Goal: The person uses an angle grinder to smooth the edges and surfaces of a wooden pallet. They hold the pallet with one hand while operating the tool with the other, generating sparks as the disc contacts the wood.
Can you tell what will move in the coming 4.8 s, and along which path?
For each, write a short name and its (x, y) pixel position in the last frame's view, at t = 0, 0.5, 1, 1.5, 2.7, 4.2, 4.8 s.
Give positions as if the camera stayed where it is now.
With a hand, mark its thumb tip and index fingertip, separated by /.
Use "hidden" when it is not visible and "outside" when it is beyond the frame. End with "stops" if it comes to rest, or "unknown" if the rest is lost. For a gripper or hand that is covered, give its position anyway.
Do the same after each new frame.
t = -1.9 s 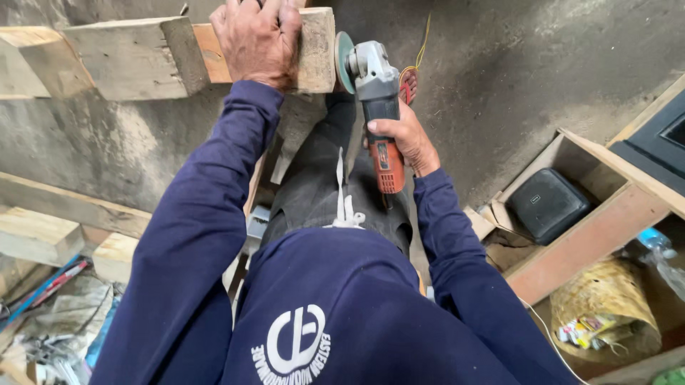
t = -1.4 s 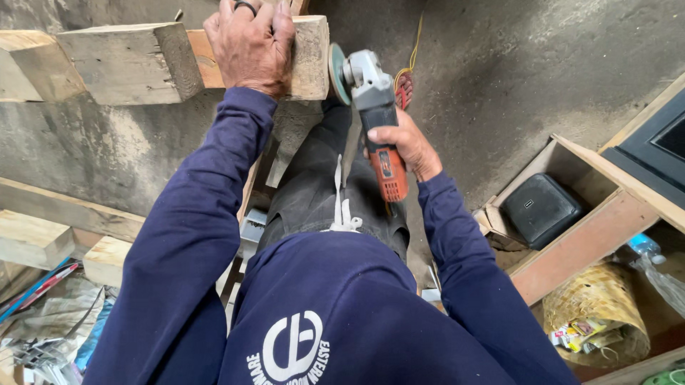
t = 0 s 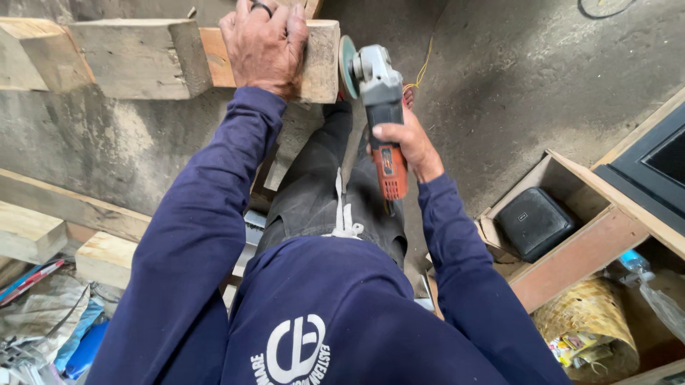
angle grinder: (383, 115) (375, 155) (430, 98) (418, 90) (377, 55) (165, 106) (127, 124)
pallet section with orange board and pale blocks: (144, 60) (132, 63) (122, 101) (122, 101) (185, 137) (119, 169) (65, 202)
left hand: (297, 14)/(291, 14) (297, 19)/(291, 11) (364, 174)/(362, 137) (381, 189)/(365, 148) (329, 178)/(273, 132) (135, 185)/(103, 172) (77, 207)/(26, 216)
right hand: (378, 128)/(373, 110) (373, 170)/(369, 154) (411, 126)/(408, 106) (403, 115)/(390, 93) (372, 99)/(373, 41) (171, 131)/(165, 91) (138, 149)/(134, 116)

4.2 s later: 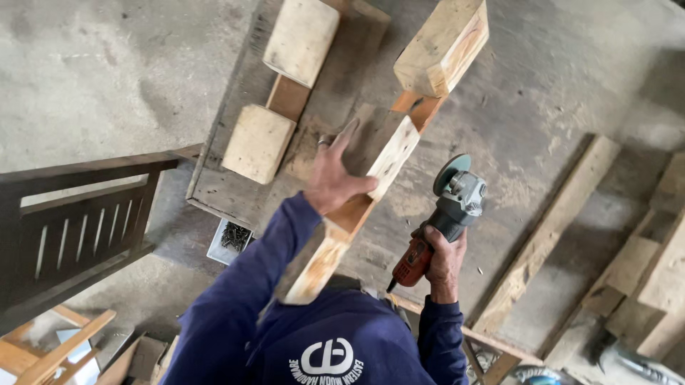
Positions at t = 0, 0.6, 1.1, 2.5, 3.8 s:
angle grinder: (443, 222) (420, 181) (437, 175) outside (554, 314)
pallet section with orange board and pale blocks: (375, 158) (306, 63) (275, 122) stops
pallet section with stamped blocks: (661, 262) (661, 262) (661, 262) (662, 205) (473, 194)
left hand: (374, 185)/(351, 120) (319, 93)/(289, 6) (370, 98)/(355, 49) outside/(644, 186) (461, 236)/(463, 181)
right hand: (430, 228)/(443, 213) (404, 189)/(416, 175) (423, 185)/(434, 170) (676, 329)/(680, 320) (541, 317)/(543, 300)

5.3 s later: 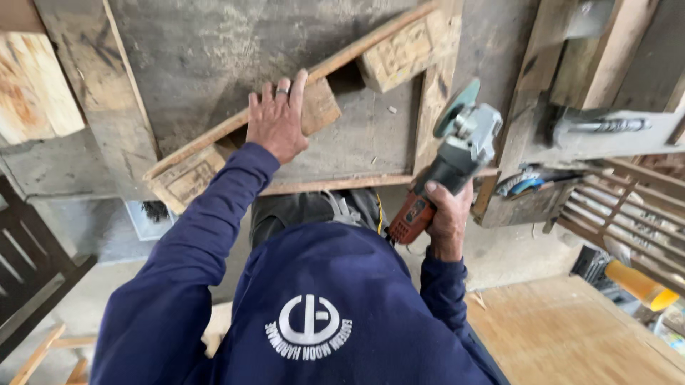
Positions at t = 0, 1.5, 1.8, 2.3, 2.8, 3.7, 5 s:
angle grinder: (447, 171) (523, 131) (459, 133) (392, 162) (327, 176) (368, 167) (414, 155)
pallet section with stamped blocks: (300, 105) (298, 103) (310, 120) stops
left hand: (302, 139)/(300, 71) (430, 118)/(405, 77) (471, 164)/(453, 131) (409, 182)/(404, 159) (355, 202)/(346, 168) (394, 201)/(384, 167) (422, 196)/(412, 170)
right hand: (433, 185)/(441, 166) (506, 154)/(513, 123) (449, 154)/(461, 118) (398, 209)/(406, 154) (338, 231)/(350, 188) (371, 220)/(375, 177) (415, 196)/(415, 160)

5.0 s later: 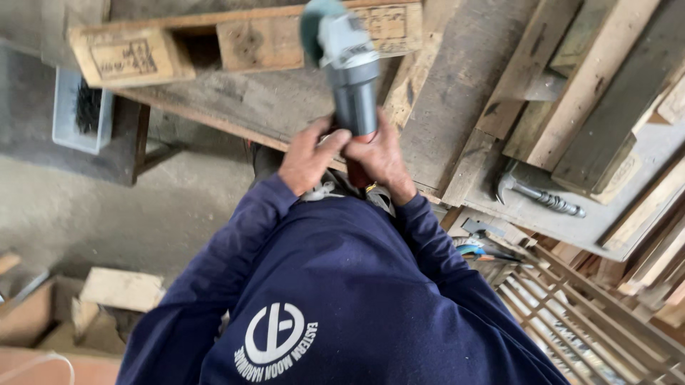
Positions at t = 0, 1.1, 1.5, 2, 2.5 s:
angle grinder: (354, 94) (438, 83) (405, 97) (404, 76) (393, 85)
left hand: (350, 134)/(350, 113) (418, 177)/(399, 133) (428, 113)/(423, 112) (423, 96)/(422, 94) (421, 94)/(418, 93)
right hand: (344, 139)/(356, 110) (412, 126)/(430, 102) (387, 139)/(410, 124) (388, 126)/(421, 93) (384, 129)/(414, 91)

